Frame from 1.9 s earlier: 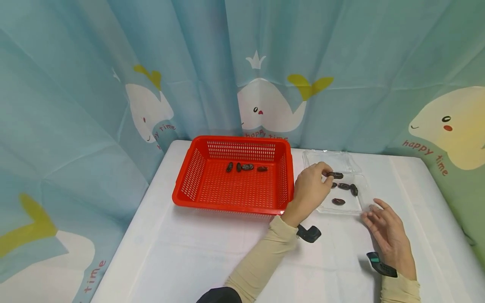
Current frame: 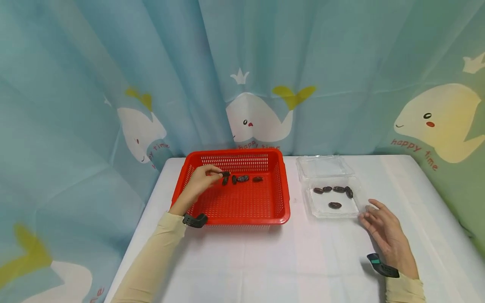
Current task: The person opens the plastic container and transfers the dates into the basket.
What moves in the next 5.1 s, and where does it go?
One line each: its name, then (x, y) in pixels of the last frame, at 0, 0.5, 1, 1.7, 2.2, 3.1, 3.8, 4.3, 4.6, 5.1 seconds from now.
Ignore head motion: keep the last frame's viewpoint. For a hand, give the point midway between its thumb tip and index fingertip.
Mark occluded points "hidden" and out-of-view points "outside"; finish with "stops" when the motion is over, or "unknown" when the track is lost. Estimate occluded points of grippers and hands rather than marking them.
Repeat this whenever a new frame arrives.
dark date: (225, 174) (219, 174) (218, 175) (219, 179) (219, 179) hidden (217, 180) stops
left hand: (221, 175) (214, 174) (214, 177) (217, 185) (215, 184) (225, 162) (268, 167) (306, 178) (325, 186) (341, 199)

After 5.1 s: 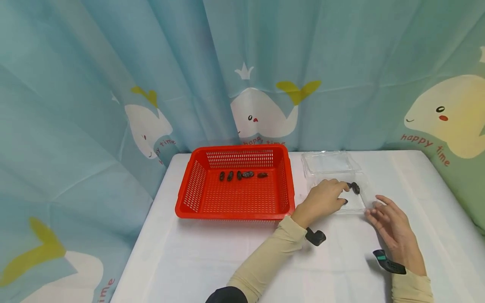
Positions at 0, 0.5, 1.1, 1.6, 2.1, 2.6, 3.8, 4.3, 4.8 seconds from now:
dark date: (346, 201) (346, 201) (346, 199) (352, 194) (350, 183) (334, 174) (273, 176) (263, 182) (264, 184)
left hand: (347, 195) (350, 200) (346, 202) (352, 197) (358, 186) (339, 175) (273, 173) (262, 180) (261, 182)

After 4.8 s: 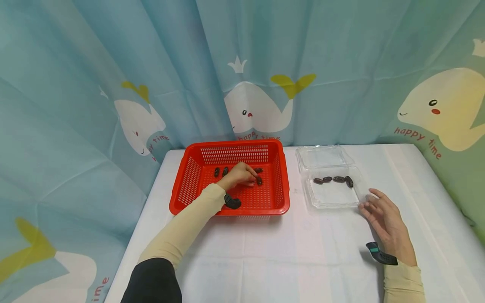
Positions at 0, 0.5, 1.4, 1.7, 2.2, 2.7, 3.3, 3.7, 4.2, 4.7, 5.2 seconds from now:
left hand: (256, 178) (256, 178) (266, 161) (280, 161) (299, 167) (324, 178) (343, 186) (347, 186) (344, 187) (334, 185) (329, 186)

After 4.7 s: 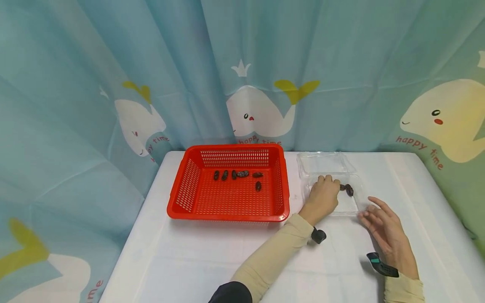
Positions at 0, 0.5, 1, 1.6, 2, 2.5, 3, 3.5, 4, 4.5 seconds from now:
dark date: hidden hidden hidden (336, 192) (339, 204) (334, 210) (316, 206) (297, 193) (278, 182) (262, 171)
left hand: (336, 191) (331, 193) (329, 194) (336, 194) (345, 206) (341, 213) (320, 209) (300, 196) (279, 182) (262, 169)

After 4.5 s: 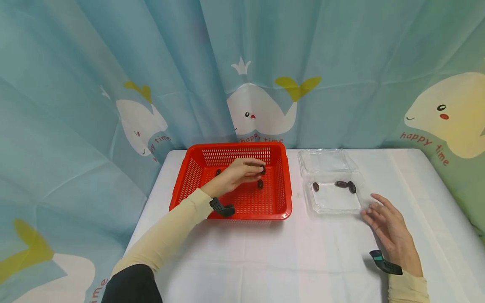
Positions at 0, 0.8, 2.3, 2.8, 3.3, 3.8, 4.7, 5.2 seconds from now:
dark date: (263, 170) (252, 179) (251, 183) stops
left hand: (264, 168) (252, 176) (253, 174) (267, 173) (296, 179) (327, 188) (321, 186) (317, 188)

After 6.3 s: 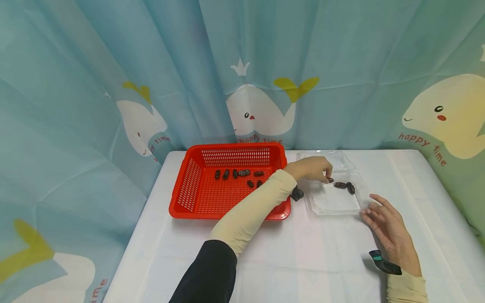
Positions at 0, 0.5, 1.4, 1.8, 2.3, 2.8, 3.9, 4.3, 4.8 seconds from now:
dark date: (330, 180) (332, 176) (332, 173) (308, 172) (281, 169) (255, 172) (241, 185) stops
left hand: (328, 182) (330, 179) (330, 176) (308, 175) (283, 171) (256, 173) (240, 188) (238, 187) (236, 184)

